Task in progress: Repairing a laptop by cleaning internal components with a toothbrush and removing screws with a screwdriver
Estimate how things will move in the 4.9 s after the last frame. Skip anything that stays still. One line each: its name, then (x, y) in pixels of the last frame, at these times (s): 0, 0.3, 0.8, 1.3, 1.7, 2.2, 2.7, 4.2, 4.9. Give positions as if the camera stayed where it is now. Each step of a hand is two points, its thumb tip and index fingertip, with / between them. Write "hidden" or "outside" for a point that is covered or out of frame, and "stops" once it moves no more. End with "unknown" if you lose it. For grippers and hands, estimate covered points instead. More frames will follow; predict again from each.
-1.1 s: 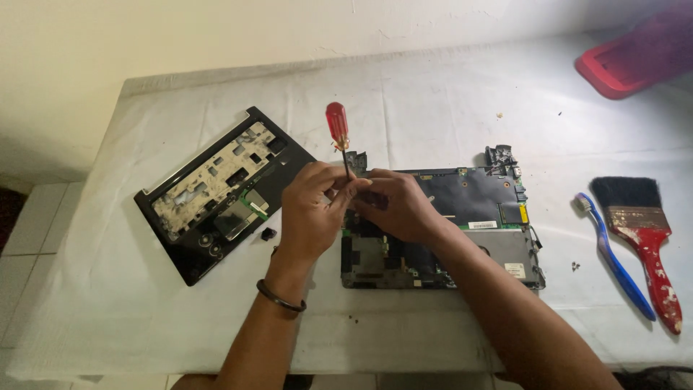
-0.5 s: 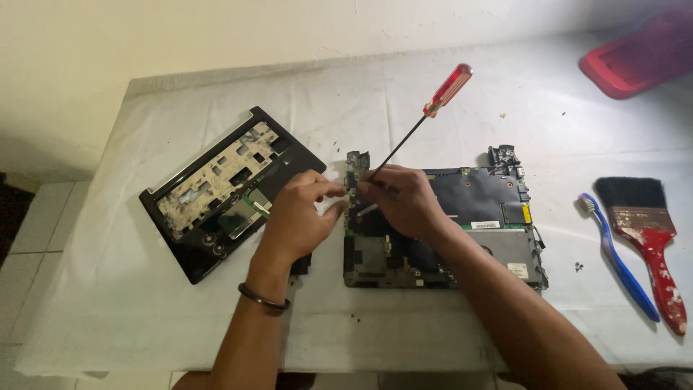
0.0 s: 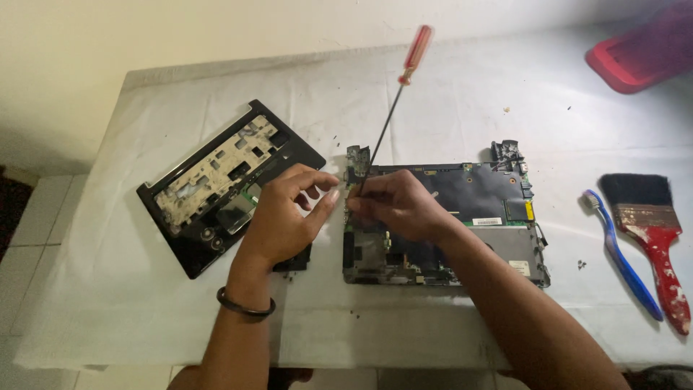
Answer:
long screwdriver with red handle: (397, 96) (350, 126) (356, 140) (531, 210) (557, 224) (568, 211) (397, 153) (285, 152) (289, 156)
left hand: (337, 195)/(340, 187) (328, 269)/(322, 254) (344, 288)/(346, 286) (353, 304)/(359, 300) (347, 301)/(356, 301) (338, 279)/(346, 276) (404, 223)/(415, 204) (335, 193)/(340, 189) (337, 199)/(343, 193)
right hand: (349, 204)/(352, 212) (335, 240)/(341, 252) (337, 260)/(337, 264) (419, 288)/(416, 286) (434, 293)/(431, 283) (450, 270)/(445, 267) (394, 251)/(403, 260) (437, 269)/(464, 269) (435, 270)/(459, 277)

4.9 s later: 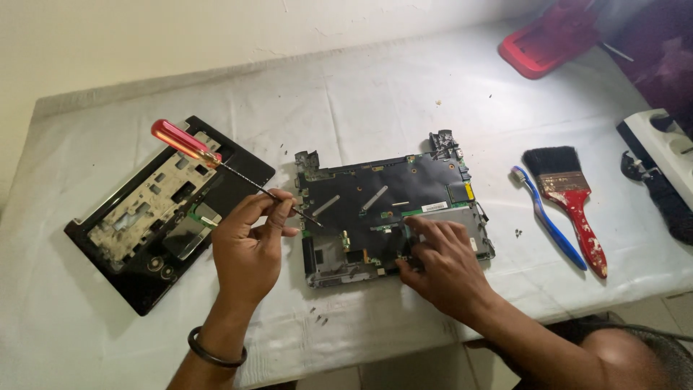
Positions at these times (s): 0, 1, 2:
long screwdriver with red handle: (228, 168) (231, 170) (210, 157)
left hand: (285, 205)/(291, 198) (288, 204)/(292, 200) (263, 184)/(267, 176)

